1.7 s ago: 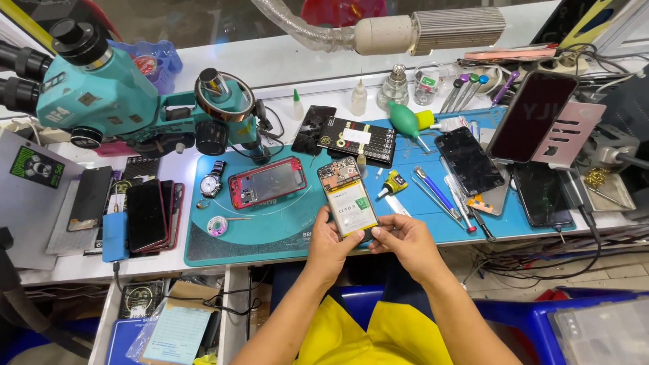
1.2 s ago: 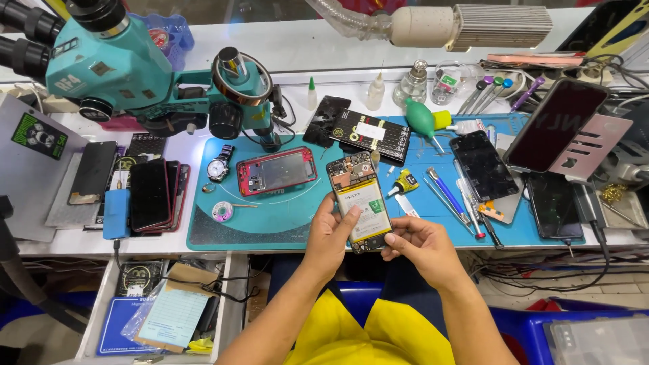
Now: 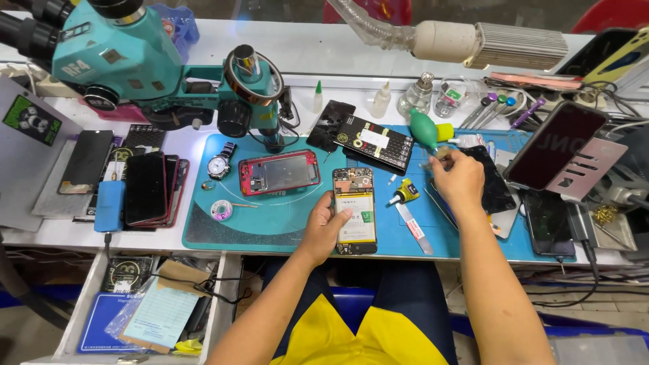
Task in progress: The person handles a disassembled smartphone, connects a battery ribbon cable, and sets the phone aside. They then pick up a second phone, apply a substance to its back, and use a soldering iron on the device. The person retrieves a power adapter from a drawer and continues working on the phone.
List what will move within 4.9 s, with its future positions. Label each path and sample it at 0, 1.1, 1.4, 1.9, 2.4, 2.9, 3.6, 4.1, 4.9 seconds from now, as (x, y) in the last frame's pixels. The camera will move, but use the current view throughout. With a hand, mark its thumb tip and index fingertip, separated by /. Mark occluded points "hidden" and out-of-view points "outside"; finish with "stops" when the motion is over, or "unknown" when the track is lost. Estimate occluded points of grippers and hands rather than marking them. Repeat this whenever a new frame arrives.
disassembled smartphone with exposed battery: (355, 210) (366, 214) (368, 213) (361, 226) (361, 228) (341, 225) (335, 220) (347, 205) (359, 200)
red phone frame: (279, 173) (278, 174) (278, 173) (280, 170) (294, 162) (368, 177) (373, 175) (404, 174) (400, 191)
left hand: (352, 210)/(351, 198) (350, 214)/(357, 202) (350, 214)/(355, 201) (350, 213)/(353, 226) (349, 215)/(351, 196) (337, 223)/(331, 204) (333, 220)/(325, 201) (343, 207)/(332, 185) (347, 201)/(343, 180)
right hand: (432, 162)/(443, 160) (311, 185)/(310, 182) (314, 178)/(311, 181) (313, 181)/(317, 179) (322, 172)/(330, 176) (395, 195)/(396, 200) (398, 202)/(398, 197) (428, 201)/(425, 198) (432, 217)/(425, 211)

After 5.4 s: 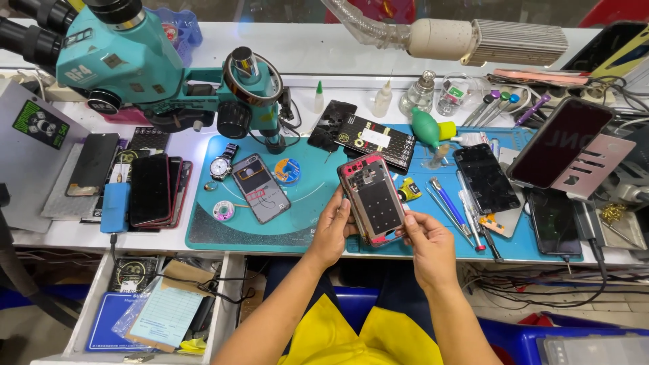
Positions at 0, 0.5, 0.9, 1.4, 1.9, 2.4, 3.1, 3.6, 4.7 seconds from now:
disassembled smartphone with exposed battery: (359, 205) (363, 203) (352, 195) (367, 203) (396, 227) (400, 229) (375, 213) (373, 205) (407, 231)
red phone frame: (374, 200) (367, 200) (354, 192) (369, 201) (396, 225) (400, 226) (375, 212) (376, 204) (408, 228)
left hand: (346, 200)/(347, 180) (345, 199)/(348, 180) (334, 193)/(338, 181) (349, 201)/(354, 192) (377, 223)/(387, 212) (384, 207)/(405, 201) (327, 185)/(347, 182) (388, 202)/(366, 179) (401, 218)/(410, 227)
right hand: (409, 217)/(404, 212) (397, 219)/(396, 214) (397, 216)/(378, 228) (413, 210)/(399, 205) (418, 203)/(406, 205) (422, 216)/(412, 209) (408, 231)/(396, 233) (398, 247)/(394, 233) (418, 239)/(412, 234)

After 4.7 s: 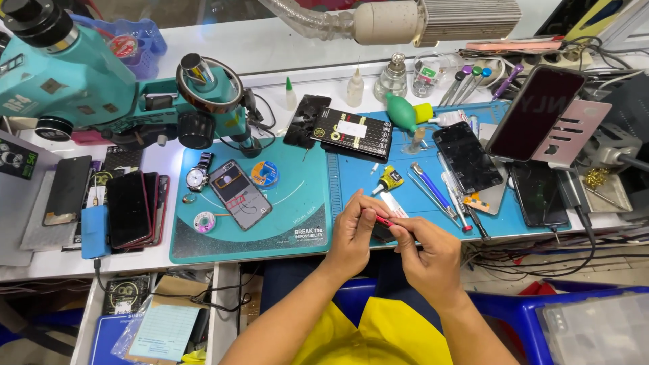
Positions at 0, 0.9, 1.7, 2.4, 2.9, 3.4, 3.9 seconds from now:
disassembled smartphone with exposed battery: (382, 223) (359, 201) (380, 214) (373, 229) (367, 211) (349, 236) (371, 255)
red phone frame: (382, 219) (364, 199) (380, 211) (373, 228) (367, 210) (344, 236) (372, 253)
left hand: (373, 211)/(385, 218) (357, 205)/(367, 193) (366, 226)/(369, 208) (376, 233)/(370, 223) (370, 212)/(374, 201) (371, 234)/(337, 191) (404, 275)/(431, 275)
right hand: (394, 230)/(389, 224) (371, 238)/(387, 211) (395, 228)/(446, 179) (377, 231)/(382, 221) (366, 220)/(370, 210) (361, 262)/(356, 244) (417, 215)/(416, 209)

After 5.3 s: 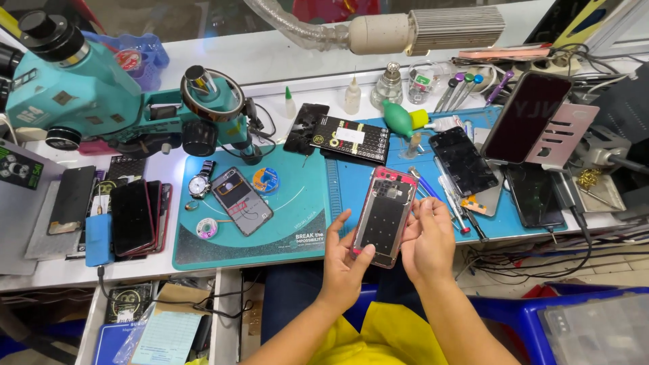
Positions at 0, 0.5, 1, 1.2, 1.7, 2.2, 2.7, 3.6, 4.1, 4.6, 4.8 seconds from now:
disassembled smartphone with exposed battery: (383, 218) (358, 216) (371, 217) (355, 197) stops
red phone frame: (383, 217) (358, 214) (371, 215) (355, 196) stops
silver screwdriver with red cap: (454, 206) (454, 206) (454, 206) (454, 206) (454, 206) (452, 202) (455, 203) (414, 203) (392, 210) stops
left hand: (370, 247)/(351, 213) (363, 228)/(368, 222) (369, 223)/(374, 230) (369, 211)/(373, 215) (362, 207)/(365, 211) (352, 203)/(359, 211) (348, 201)/(354, 211) (347, 201)/(354, 209) (348, 201)/(353, 211) (353, 204)/(356, 211) (355, 204)/(356, 208)
right hand: (430, 202)/(424, 206) (370, 230)/(366, 226) (373, 229)/(383, 216) (397, 216)/(405, 207) (438, 208)/(438, 206) (462, 219)/(467, 221) (460, 222)/(467, 225) (436, 207)/(440, 195) (412, 214)/(412, 202) (409, 208)/(413, 199) (401, 207)/(413, 197)

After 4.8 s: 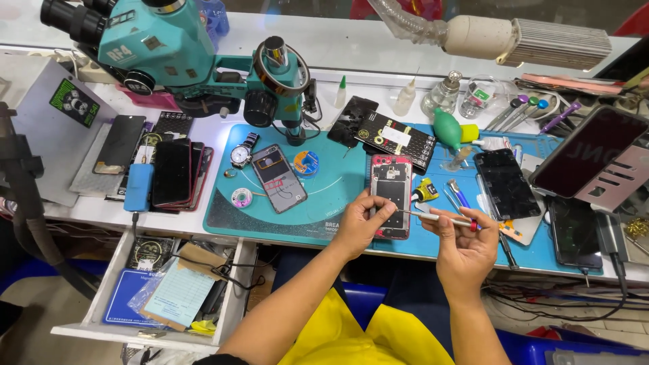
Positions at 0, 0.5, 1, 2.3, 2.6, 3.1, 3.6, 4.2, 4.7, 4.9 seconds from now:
disassembled smartphone with exposed battery: (390, 197) (398, 203) (399, 203) (395, 209) (395, 207) (396, 211) (358, 192) (373, 192) (383, 199) (381, 198)
red phone frame: (390, 196) (398, 202) (399, 202) (396, 208) (395, 206) (396, 210) (358, 191) (373, 191) (383, 198) (381, 197)
silver screwdriver with red cap: (441, 219) (444, 205) (439, 198) (444, 190) (433, 187) (419, 179) (446, 198) (440, 201) (436, 202) (467, 203)
left hand: (395, 206)/(394, 211) (392, 212)/(376, 168) (393, 212)/(377, 169) (394, 218)/(396, 193) (394, 215)/(398, 193) (396, 216)/(400, 194) (350, 196)/(325, 166) (369, 195)/(359, 163) (391, 201)/(393, 201) (388, 198)/(390, 201)
right hand: (446, 218)/(461, 210) (449, 208)/(464, 201) (441, 201)/(454, 192) (423, 187)/(434, 174) (425, 188)/(435, 173) (420, 187)/(426, 164) (446, 196)/(456, 183) (446, 199)/(457, 187) (444, 198)/(459, 183) (473, 197)/(500, 174)

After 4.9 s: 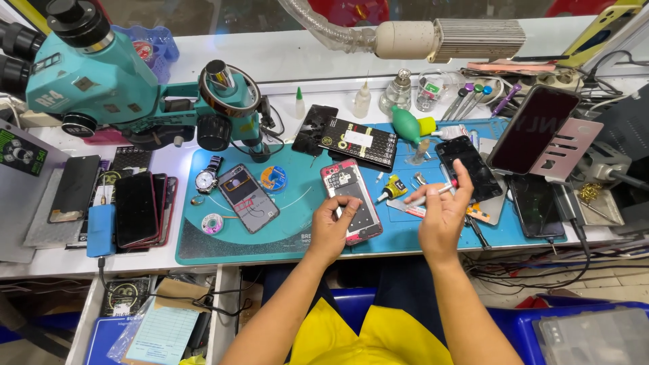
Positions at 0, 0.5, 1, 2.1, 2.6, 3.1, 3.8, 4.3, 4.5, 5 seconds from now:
disassembled smartphone with exposed battery: (351, 202) (350, 203) (351, 202) (369, 211) (367, 209) (367, 209) stops
red phone frame: (351, 201) (350, 202) (351, 201) (369, 210) (367, 208) (368, 208) stops
silver screwdriver with red cap: (429, 196) (402, 190) (436, 184) (409, 199) (406, 200) (404, 202) (410, 182) (402, 185) (401, 185) (400, 155)
yellow glue tube: (393, 189) (393, 188) (432, 180) (438, 182) stops
left hand: (355, 201)/(359, 204) (356, 202)/(360, 205) (356, 203)/(361, 206) (362, 205)/(372, 219) (362, 205)/(369, 216) (366, 208)/(371, 215) (372, 225)/(354, 176) (373, 228)/(352, 178) (373, 226)/(349, 176) (374, 221)/(369, 190)
right hand: (434, 189)/(455, 163) (390, 201)/(398, 192) (431, 190)/(439, 185) (414, 197)/(428, 170) (402, 201)/(426, 173) (400, 199)/(425, 175) (402, 179)/(419, 169) (388, 183)/(404, 169) (385, 183)/(404, 170) (396, 178)/(399, 151)

